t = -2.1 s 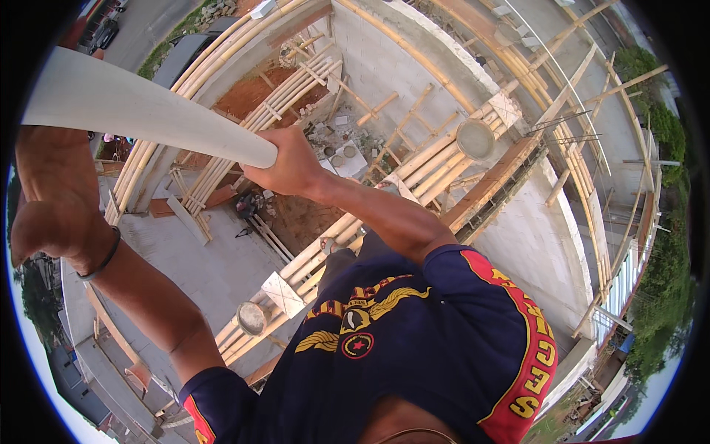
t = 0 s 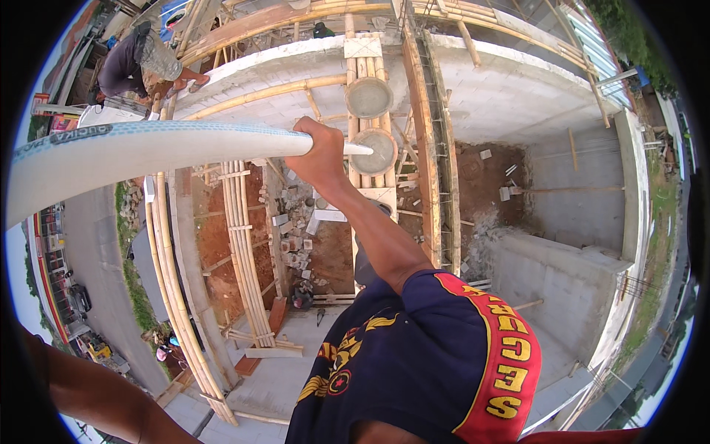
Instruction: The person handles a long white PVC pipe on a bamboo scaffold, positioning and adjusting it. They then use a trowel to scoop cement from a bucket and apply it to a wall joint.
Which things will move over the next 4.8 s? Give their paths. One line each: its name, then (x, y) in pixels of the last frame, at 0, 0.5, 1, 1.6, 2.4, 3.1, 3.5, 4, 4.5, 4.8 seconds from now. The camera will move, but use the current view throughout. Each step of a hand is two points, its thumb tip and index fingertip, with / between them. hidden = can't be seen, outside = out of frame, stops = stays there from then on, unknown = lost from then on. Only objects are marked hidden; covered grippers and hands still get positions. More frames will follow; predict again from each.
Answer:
long white PVC pipe: (200, 144) (188, 189) (168, 224) (220, 214) (270, 205) (328, 193) (259, 211) stops
orange bucket of wet cement: (374, 151) (374, 151) (374, 151) (374, 151) (374, 151) (374, 151) (374, 151) (372, 152) (371, 162) (359, 174)
right hand: (285, 140)/(295, 138) (281, 173)/(288, 167) (301, 216)/(305, 209) (415, 223)/(419, 213) (456, 222)/(459, 213) (420, 192)/(423, 185) (381, 147)/(387, 141) (371, 153)/(380, 159) (370, 141)/(378, 147) (351, 151)/(361, 155)

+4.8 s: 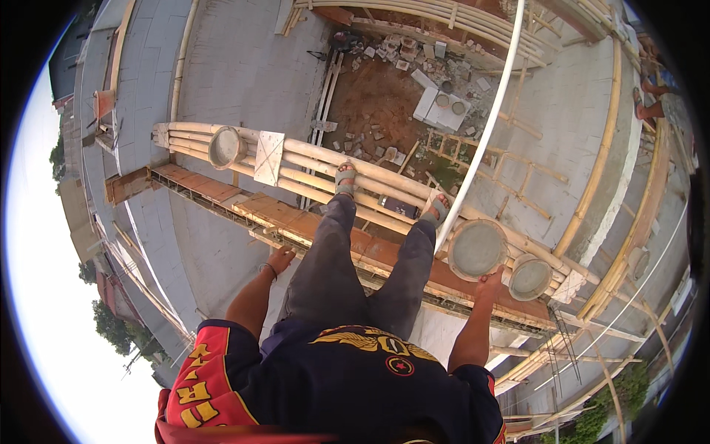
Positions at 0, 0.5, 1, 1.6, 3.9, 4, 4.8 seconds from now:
orange bucket of wet cement: (477, 250) (480, 215) (441, 183) (387, 162) (302, 129) (297, 127) (156, 118)
round trowel with wooden handle: hidden hidden hidden hidden (160, 257) (160, 256) (173, 239)
left hand: (293, 251)/(289, 250) (306, 282)/(308, 286) (280, 244)/(278, 245) (280, 230)/(280, 231) (159, 271)/(167, 276) (157, 269)/(165, 275) (170, 252)/(176, 256)
right hand: (504, 264)/(494, 270) (511, 220)/(504, 228) (468, 172)/(464, 183) (407, 146)/(411, 161) (303, 105)/(319, 112) (297, 102)/(312, 110) (147, 106)/(151, 109)

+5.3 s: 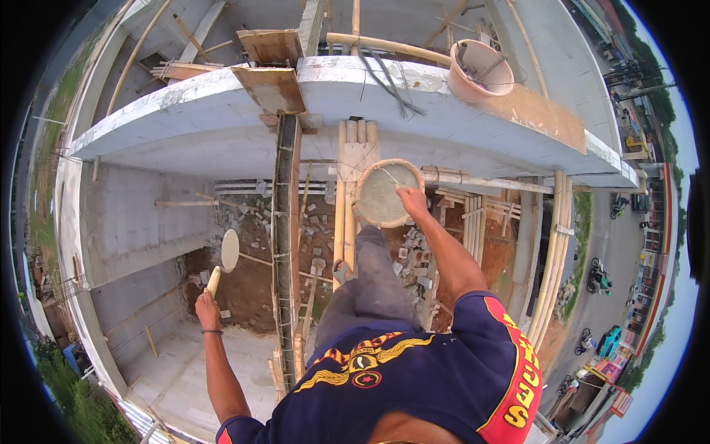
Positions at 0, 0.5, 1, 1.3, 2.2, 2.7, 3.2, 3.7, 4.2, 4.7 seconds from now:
orange bucket of wet cement: (389, 193) (360, 142) (358, 135) stops
round trowel with wooden handle: (225, 261) (272, 295) (304, 222) (306, 195) (314, 127) (294, 122) (290, 124) (288, 125) (374, 125) (371, 129)
left hand: (205, 288)/(213, 298) (260, 323)/(269, 331) (292, 248)/(301, 255) (297, 223)/(306, 227) (325, 159)/(324, 158) (278, 154)/(275, 158) (280, 153)/(280, 155) (278, 154)/(277, 155) stops
right hand: (396, 188)/(404, 200) (355, 153)/(364, 153) (362, 140)/(366, 137) (361, 148)/(364, 134) (317, 156)/(320, 154) (301, 130)/(302, 130) (299, 127)/(299, 128) (292, 130)/(294, 130) (371, 148)/(374, 146) (382, 145)/(387, 140)

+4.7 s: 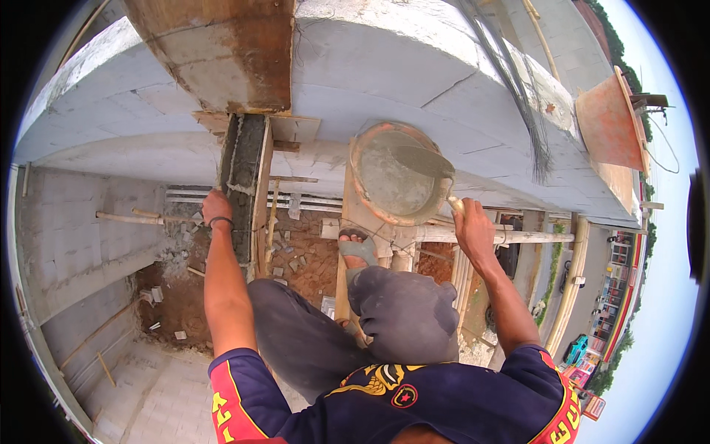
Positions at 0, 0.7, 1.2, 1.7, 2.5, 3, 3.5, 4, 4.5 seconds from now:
round trowel with wooden handle: (430, 170) (408, 197) (414, 198) (418, 187) (268, 132) (324, 129) (424, 175) (413, 185) (418, 194)
right hand: (453, 211)/(463, 200) (424, 212)/(433, 211) (427, 209)/(433, 210) (451, 207)/(460, 212) (281, 132)/(290, 131) (384, 157)/(383, 158) (451, 181)/(452, 173) (431, 198)/(436, 194) (442, 207)/(443, 200)

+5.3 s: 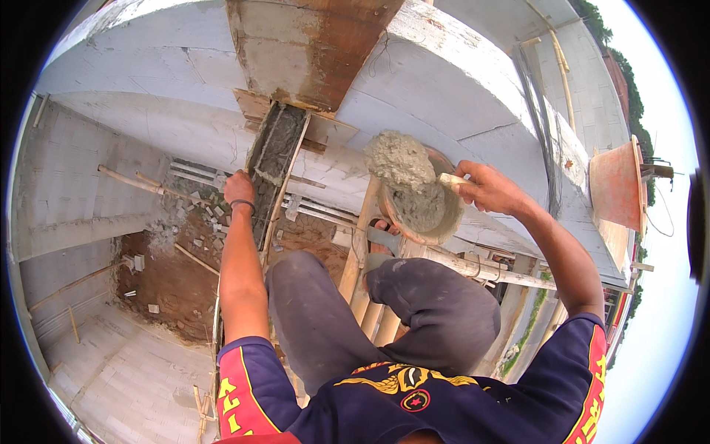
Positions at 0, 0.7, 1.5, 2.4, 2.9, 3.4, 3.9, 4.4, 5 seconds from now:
round trowel with wooden handle: (413, 166) (321, 118) (306, 117) (435, 199) (429, 202) (444, 197) (297, 138) (366, 160) (431, 203)
right hand: (458, 189)/(462, 188) (360, 135)/(362, 132) (349, 140)/(341, 126) (453, 213)/(457, 209) (454, 223)/(453, 218) (472, 233)/(474, 220) (317, 149)/(312, 160) (402, 180)/(395, 185) (452, 216)/(454, 214)

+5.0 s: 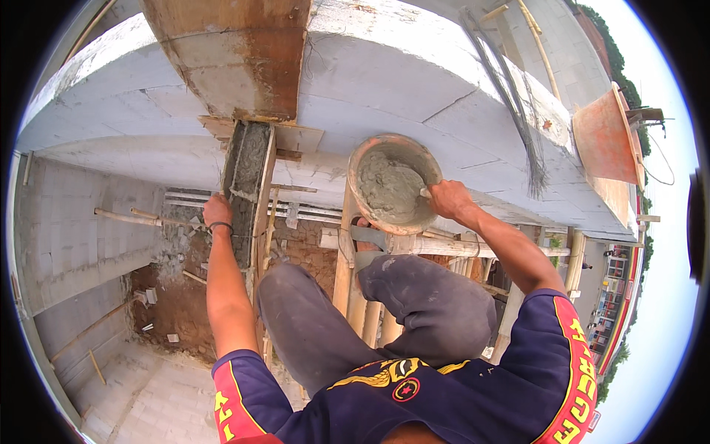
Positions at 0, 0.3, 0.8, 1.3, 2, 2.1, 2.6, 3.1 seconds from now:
round trowel with wooden handle: (410, 191) (406, 196) (411, 195) (366, 169) (255, 150) (246, 151) (245, 153) (400, 155)
right hand: (434, 200)/(437, 198) (426, 210)/(428, 202) (450, 216)/(449, 208) (423, 192)/(418, 178) (280, 156)/(278, 167) (267, 153)/(265, 165) (260, 153)/(261, 163) (448, 184)/(453, 175)

